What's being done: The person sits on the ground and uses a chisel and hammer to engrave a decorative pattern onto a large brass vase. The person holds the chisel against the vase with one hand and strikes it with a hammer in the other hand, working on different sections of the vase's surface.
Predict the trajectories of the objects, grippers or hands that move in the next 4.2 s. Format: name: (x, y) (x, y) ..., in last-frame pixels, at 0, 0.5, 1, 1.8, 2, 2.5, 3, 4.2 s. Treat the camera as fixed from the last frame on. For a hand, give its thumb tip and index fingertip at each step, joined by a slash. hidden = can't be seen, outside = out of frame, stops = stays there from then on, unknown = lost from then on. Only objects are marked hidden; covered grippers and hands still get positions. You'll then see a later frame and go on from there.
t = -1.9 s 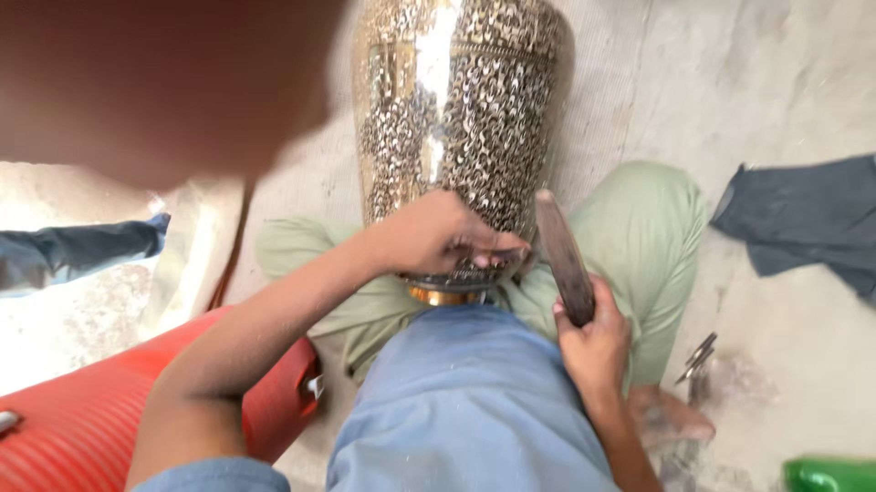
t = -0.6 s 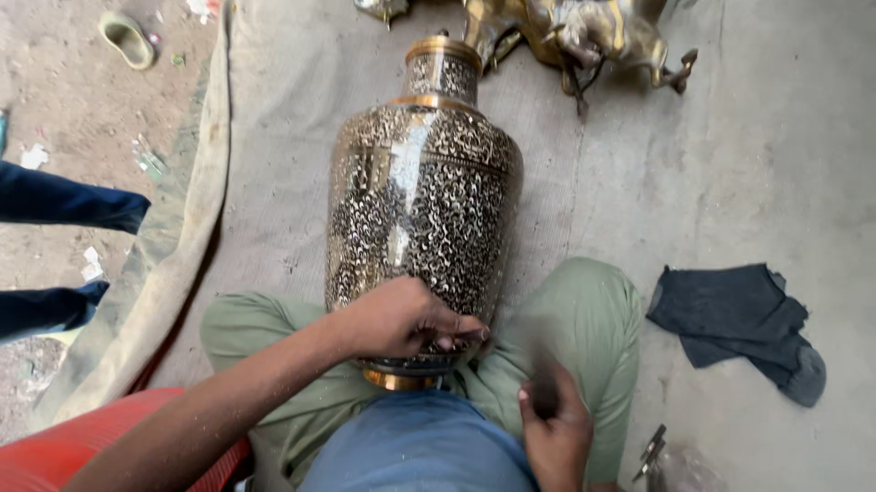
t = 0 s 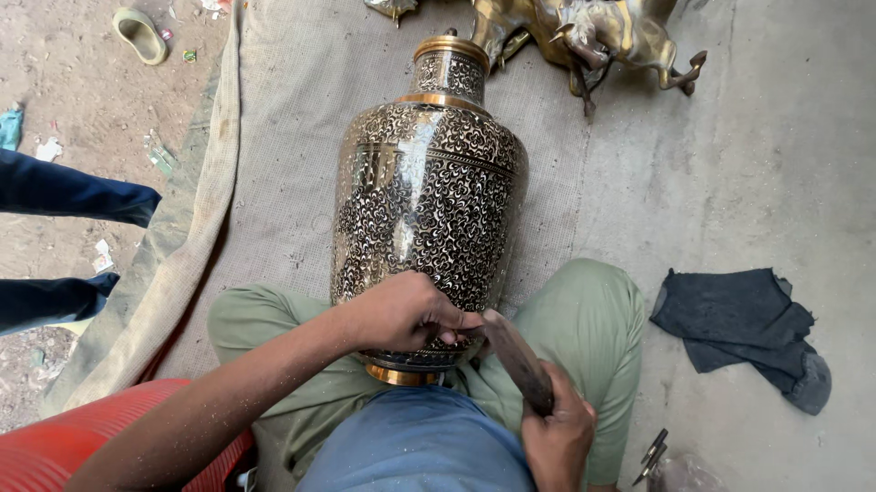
small metal chisel: (468, 331) (474, 332) (466, 334) (463, 352) (461, 355) (459, 332) stops
wooden stick hammer: (520, 364) (577, 371) (520, 364) (591, 383) (577, 394) (526, 359) (580, 353) (520, 365)
left hand: (423, 332)/(485, 324) (425, 328)/(485, 324) (428, 335)/(484, 327) (424, 348)/(465, 347) (420, 349)/(473, 347) (414, 341)/(467, 324) stops
right hand: (523, 388)/(545, 365) (520, 396)/(545, 365) (517, 395)/(539, 366) (529, 395)/(544, 368) (525, 409)/(552, 381) (535, 380)/(557, 348) (544, 390)/(558, 355) (523, 389)/(544, 358)

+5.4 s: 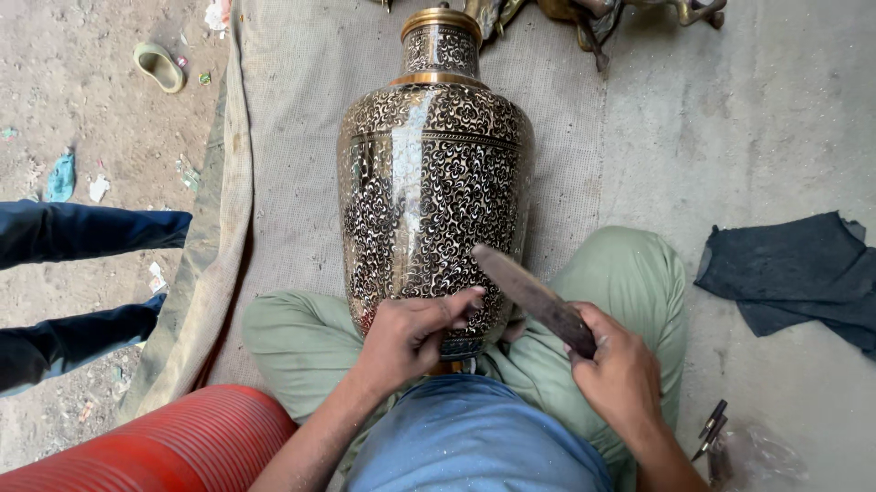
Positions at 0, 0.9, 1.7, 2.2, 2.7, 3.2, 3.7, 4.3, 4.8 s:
small metal chisel: (471, 306) (453, 307) (454, 306) (444, 318) (441, 296) (452, 297) (439, 300) (442, 315) (438, 297)
wooden stick hammer: (537, 302) (550, 274) (557, 265) (513, 302) (505, 272) (558, 225) (542, 242) (528, 280) (505, 263)
left hand: (435, 329)/(473, 299) (428, 326)/(451, 301) (428, 327)/(454, 297) (427, 329)/(453, 302) (430, 316)/(443, 286) (435, 316)/(451, 288) (429, 313)/(436, 275) (437, 310)/(439, 296) (432, 313)/(439, 293)
right hand: (575, 344)/(573, 306) (594, 320)/(561, 267) (568, 320)/(550, 270) (553, 310)/(536, 260) (563, 307)/(541, 261) (568, 294)/(547, 248) (563, 270)/(542, 224) (576, 282)/(525, 231) (571, 293)/(521, 239)

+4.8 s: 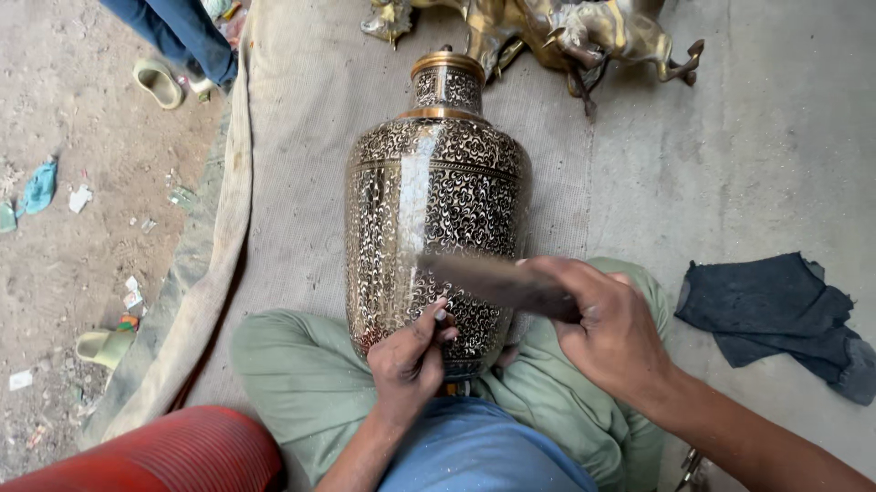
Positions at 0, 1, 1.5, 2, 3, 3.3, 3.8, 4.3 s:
small metal chisel: (441, 317) (445, 321) (445, 329) (398, 338) (409, 364) stops
wooden stick hammer: (509, 286) (498, 277) (509, 307) (512, 310) (463, 334) (470, 337) (467, 341) (477, 349)
left hand: (433, 333)/(442, 313) (433, 338)/(446, 312) (434, 333)/(443, 303) (414, 356)/(397, 318) (407, 363)/(415, 353) (406, 365)/(419, 358) (411, 362)/(414, 361) (406, 366)/(418, 354)
right hand: (570, 316)/(526, 263) (546, 330)/(507, 271) (557, 329)/(549, 276) (539, 353)/(551, 313) (524, 337)/(480, 290) (531, 341)/(488, 297) (525, 351)/(492, 299) (528, 355)/(491, 309)

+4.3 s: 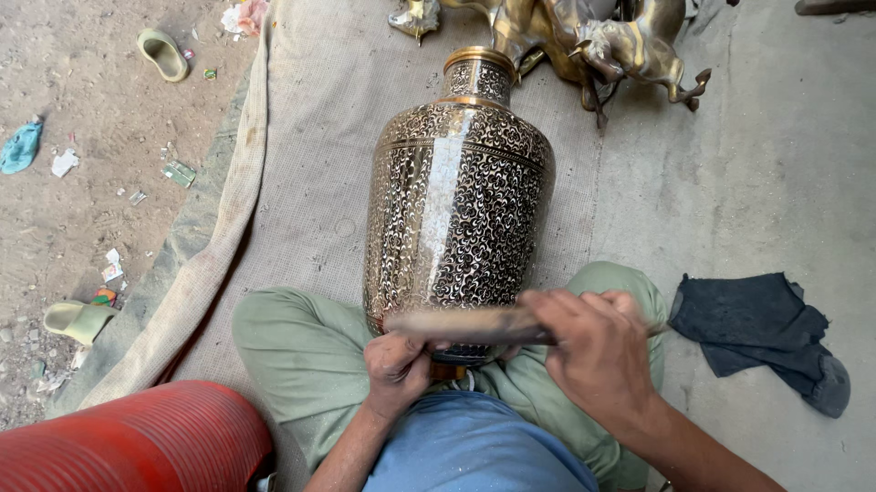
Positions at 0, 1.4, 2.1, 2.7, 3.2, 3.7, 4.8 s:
small metal chisel: (427, 346) (430, 351) hidden hidden (447, 339) (439, 342) (468, 331)
wooden stick hammer: (504, 325) (520, 331) (526, 343) (526, 354) (540, 344) (526, 346) (535, 320)
left hand: (421, 345)/(437, 332) (424, 342)/(445, 330) (423, 349)/(443, 343) (421, 348)/(442, 338) (421, 348)/(449, 335) (419, 346)/(448, 327) (435, 335)/(475, 316)
right hand: (552, 335)/(522, 286) (556, 338)/(547, 294) (564, 352)/(545, 315) (567, 368)/(549, 323) (575, 368)/(551, 324) (569, 366)/(547, 327) (552, 356)/(568, 325)

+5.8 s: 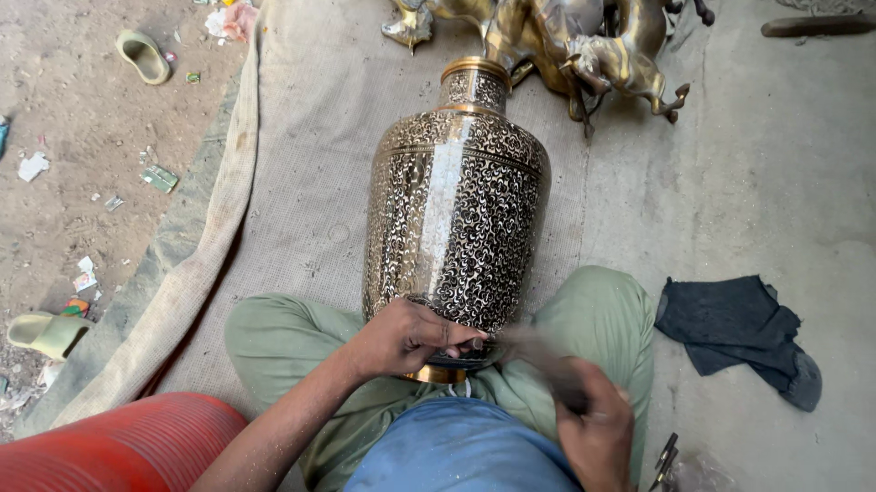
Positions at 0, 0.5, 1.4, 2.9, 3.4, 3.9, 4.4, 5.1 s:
small metal chisel: (478, 343) (471, 344) (461, 346) (347, 220) (343, 209) (494, 133) (496, 139) (490, 132)
wooden stick hammer: (547, 369) (551, 369) (526, 366) (547, 279) (547, 292) (569, 204) (582, 129) (570, 88)
left hand: (438, 346)/(480, 335) (438, 345)/(479, 336) (434, 340)/(475, 334) (355, 201)/(344, 178) (353, 203)/(342, 179) (502, 153)/(503, 123) (499, 152)/(506, 131) (496, 147)/(496, 122)
right hand: (557, 388)/(568, 360) (555, 386)/(569, 357) (554, 387)/(568, 352) (506, 299)/(516, 307) (524, 289)/(531, 279) (560, 249)/(584, 219) (595, 150)/(599, 97) (613, 131)/(595, 81)

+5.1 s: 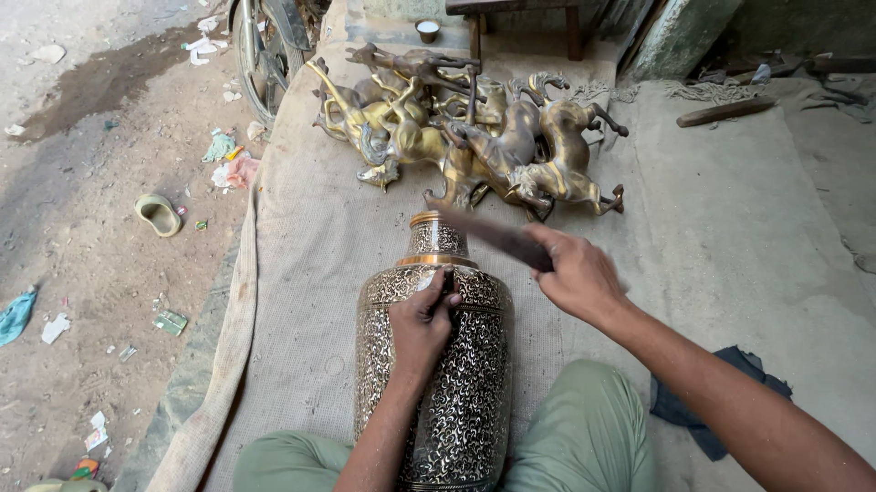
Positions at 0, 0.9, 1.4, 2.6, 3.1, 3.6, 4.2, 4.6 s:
wooden stick hammer: (504, 241) (504, 263) (506, 256) (512, 261) (495, 217) (503, 264) (513, 270) (518, 265)
right hand: (546, 270)/(522, 233) (529, 276)/(508, 243) (547, 289)/(525, 260) (534, 267)/(515, 236) (528, 266)/(513, 246) (523, 272)/(508, 244) (539, 281)/(521, 260) (535, 277)/(532, 239)

